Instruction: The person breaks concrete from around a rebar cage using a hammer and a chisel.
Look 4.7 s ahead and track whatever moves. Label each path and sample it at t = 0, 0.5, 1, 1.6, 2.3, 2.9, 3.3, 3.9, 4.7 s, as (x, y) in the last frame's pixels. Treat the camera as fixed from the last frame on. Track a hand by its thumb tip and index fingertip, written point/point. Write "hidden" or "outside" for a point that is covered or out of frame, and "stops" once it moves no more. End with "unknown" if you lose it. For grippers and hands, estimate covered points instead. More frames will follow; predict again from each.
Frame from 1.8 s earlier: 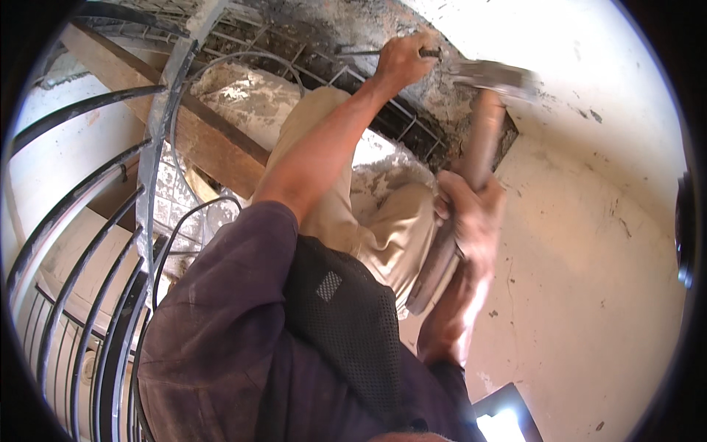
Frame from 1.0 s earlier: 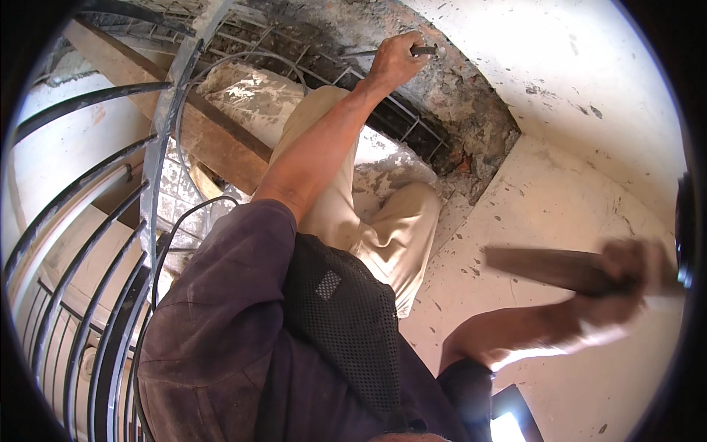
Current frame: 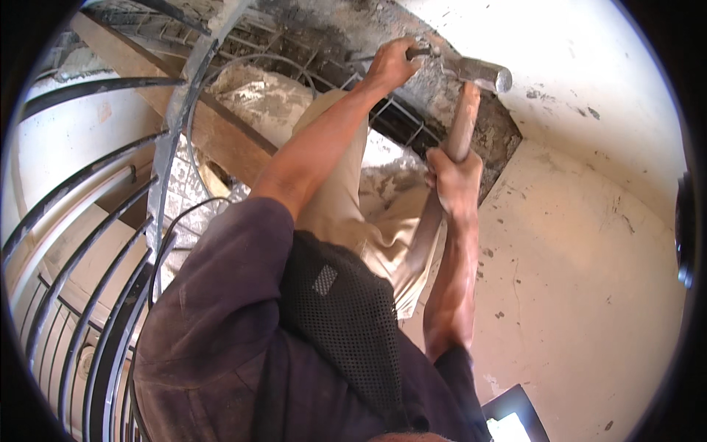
wooden-handled sledgehammer: (461, 130) (605, 194) (596, 252) (490, 188) (499, 242) (499, 229) (430, 146) (439, 117) (586, 213)
long steel chisel: (391, 55) (390, 56) (381, 55) (414, 65) (433, 141) (396, 99) (372, 79) (385, 36) (379, 25)
left hand: (424, 57)/(414, 48) (414, 67)/(411, 49) (407, 68)/(402, 47) (442, 76)/(418, 82) (444, 146)/(434, 140) (430, 95)/(406, 100) (405, 78)/(391, 79) (404, 45)/(395, 45) (390, 45)/(379, 39)
right hand: (445, 144)/(449, 150) (615, 179)/(599, 174) (650, 228)/(640, 216) (459, 199)/(461, 206) (473, 247)/(474, 249) (455, 247)/(459, 248) (414, 175)/(421, 176) (425, 154)/(429, 160) (663, 162)/(634, 167)

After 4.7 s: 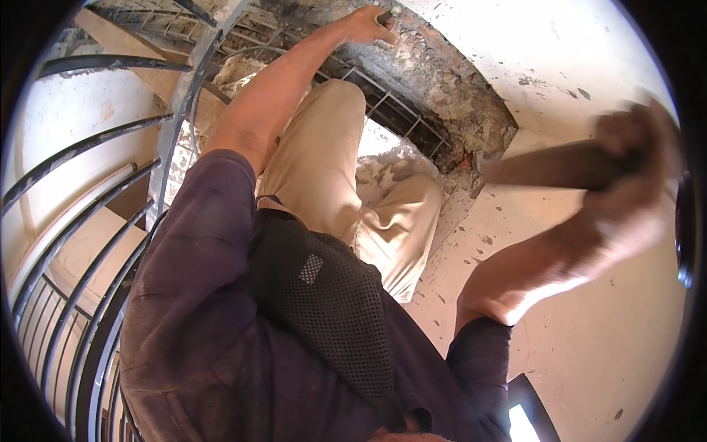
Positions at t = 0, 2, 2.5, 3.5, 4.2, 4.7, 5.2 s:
wooden-handled sledgehammer: (580, 166) (628, 136) (464, 137) (466, 207) (510, 163) (486, 152) (467, 141)
long steel chisel: (380, 19) (349, 26) (349, 40) (428, 108) (425, 64) (428, 72) (420, 61)
left hand: (391, 38)/(380, 32) (363, 34)/(365, 26) (375, 46)/(349, 48) (433, 111)/(440, 106) (428, 76)/(421, 69) (426, 79)/(431, 73) (427, 74)/(420, 64)
right hand: (647, 104)/(621, 116) (668, 141)/(654, 126) (440, 160)/(442, 165) (440, 224)/(441, 228) (490, 167)/(481, 169) (470, 156)/(467, 165) (447, 150)/(445, 155)

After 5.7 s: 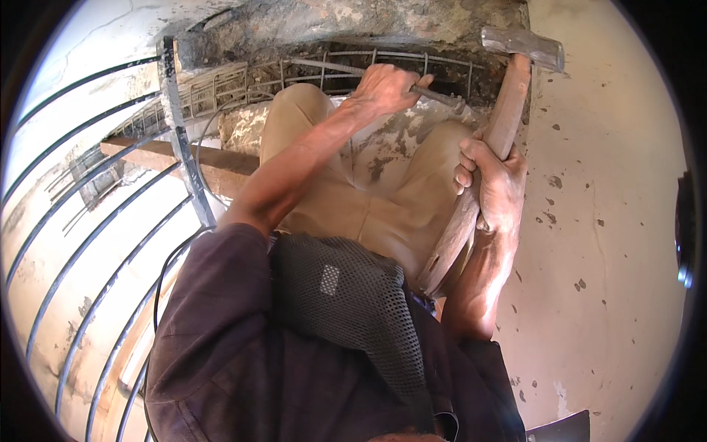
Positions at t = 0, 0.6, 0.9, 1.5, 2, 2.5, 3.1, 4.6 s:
wooden-handled sledgehammer: (505, 119) (535, 152) (507, 140) (520, 144) (514, 158) (498, 137) (441, 85) (143, 23)
long steel chisel: (381, 77) (389, 66) (403, 55) (390, 65) (398, 68) (395, 56) (161, 67) (219, 53)
left hand: (420, 82)/(403, 88) (410, 75)/(423, 69) (420, 65)/(436, 56) (410, 76)/(426, 70) (418, 80)/(429, 74) (411, 63)/(424, 54) (163, 49)/(183, 52) (210, 41)/(214, 50)
right hand: (467, 139)/(473, 140) (496, 159)/(498, 159) (460, 144)/(459, 147) (480, 151)/(482, 151) (461, 151)/(459, 154) (447, 136)/(445, 142) (412, 129)/(420, 132) (133, 57)/(153, 33)

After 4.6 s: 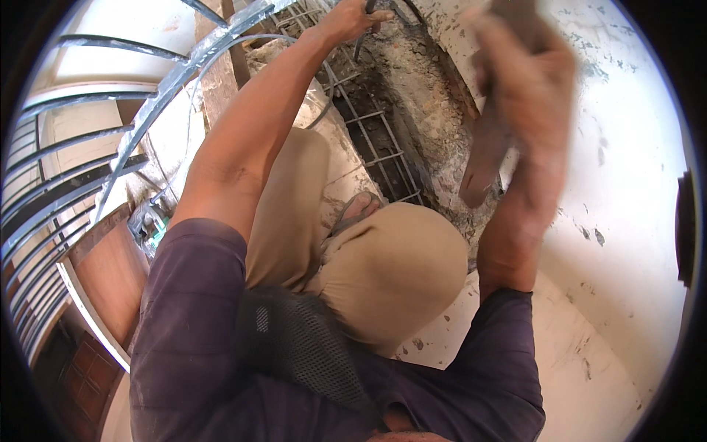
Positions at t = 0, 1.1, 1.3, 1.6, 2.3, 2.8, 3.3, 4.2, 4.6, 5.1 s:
wooden-handled sledgehammer: (510, 39) (501, 127) (562, 48) (405, 75) (444, 147) (397, 96) (450, 179) (433, 186) (429, 195) (477, 225)
long steel chisel: (365, 22) (355, 31) (360, 37) (370, 38) (356, 38) (353, 37) (363, 41) (394, 94) (410, 127) (410, 128)
left hand: (381, 13)/(366, 15) (383, 26)/(368, 27) (385, 25)/(369, 24) (400, 32)/(380, 28) (383, 23)/(363, 17) (386, 27)/(378, 15) (375, 39)/(374, 32) (362, 31)/(355, 42) (444, 137)/(419, 133) (443, 139)/(428, 134)
right hand: (471, 16)/(478, 28) (487, 29)/(492, 44) (553, 15)/(557, 27) (377, 98)/(397, 99) (409, 50)/(427, 60) (386, 132)/(398, 138) (423, 199)/(425, 206) (398, 207)/(402, 209) (398, 211)/(402, 214) (427, 219)/(433, 220)

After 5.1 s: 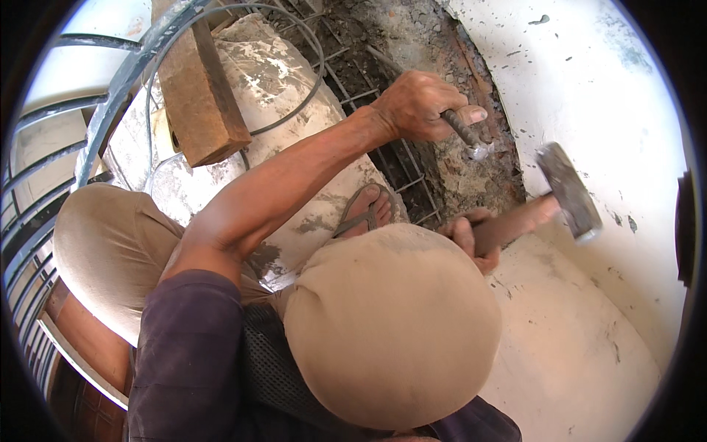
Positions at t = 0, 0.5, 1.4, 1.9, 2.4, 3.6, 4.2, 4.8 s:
wooden-handled sledgehammer: (521, 220) (491, 176) (578, 320) (527, 191) (471, 152) (524, 159) (561, 115) (543, 88)
long steel chisel: (433, 103) (419, 77) (425, 75) (364, 1) hidden (440, 54) (365, 28) (375, 17)
left hand: (475, 116)/(455, 110) (458, 82)/(446, 76) (458, 89)/(460, 77) outside outside (480, 63)/(479, 58) (395, 8)/(394, 27) outside/(404, 8)
right hand: (464, 215)/(468, 215) (443, 201)/(450, 204) (530, 248)/(517, 263) (464, 207)/(462, 224) (423, 181)/(421, 196) (468, 166)/(466, 174) (470, 138)/(474, 148) (464, 130)/(470, 139)

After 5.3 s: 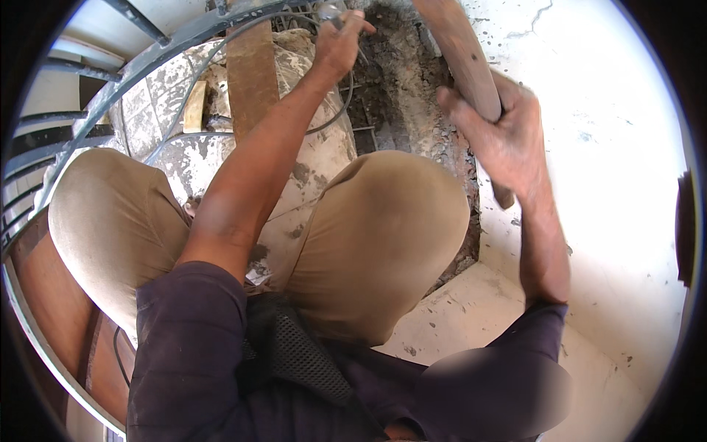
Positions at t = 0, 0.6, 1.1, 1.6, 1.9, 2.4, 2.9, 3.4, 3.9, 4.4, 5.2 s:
wooden-handled sledgehammer: (466, 61) (422, 17) (450, 42) (487, 138) (393, 58) (400, 58) (439, 61) (476, 78) (504, 118) (489, 161) (424, 193)
long steel chisel: (335, 24) (335, 24) (322, 22) (336, 24) (346, 23) (362, 23) (379, 23) (382, 29) (386, 74) (389, 119) hidden
left hand: (358, 17)/(368, 29) (358, 21)/(364, 23) (347, 20)/(352, 24) (341, 27)/(341, 27) (370, 36)/(367, 25) (373, 25)/(372, 27) (388, 25)/(380, 35) (399, 33)/(392, 39) (400, 36)/(383, 31) (404, 159)/(405, 155) (386, 27)/(375, 39)
right hand: (449, 96)/(454, 95) (347, 32)/(360, 24) (410, 60)/(423, 65) (401, 27)/(420, 48) (406, 86)/(415, 83) (406, 87)/(419, 88) (427, 75)/(440, 96) (477, 79)/(473, 82) (510, 75)/(499, 88) (454, 183)/(452, 194) (408, 208)/(406, 204)

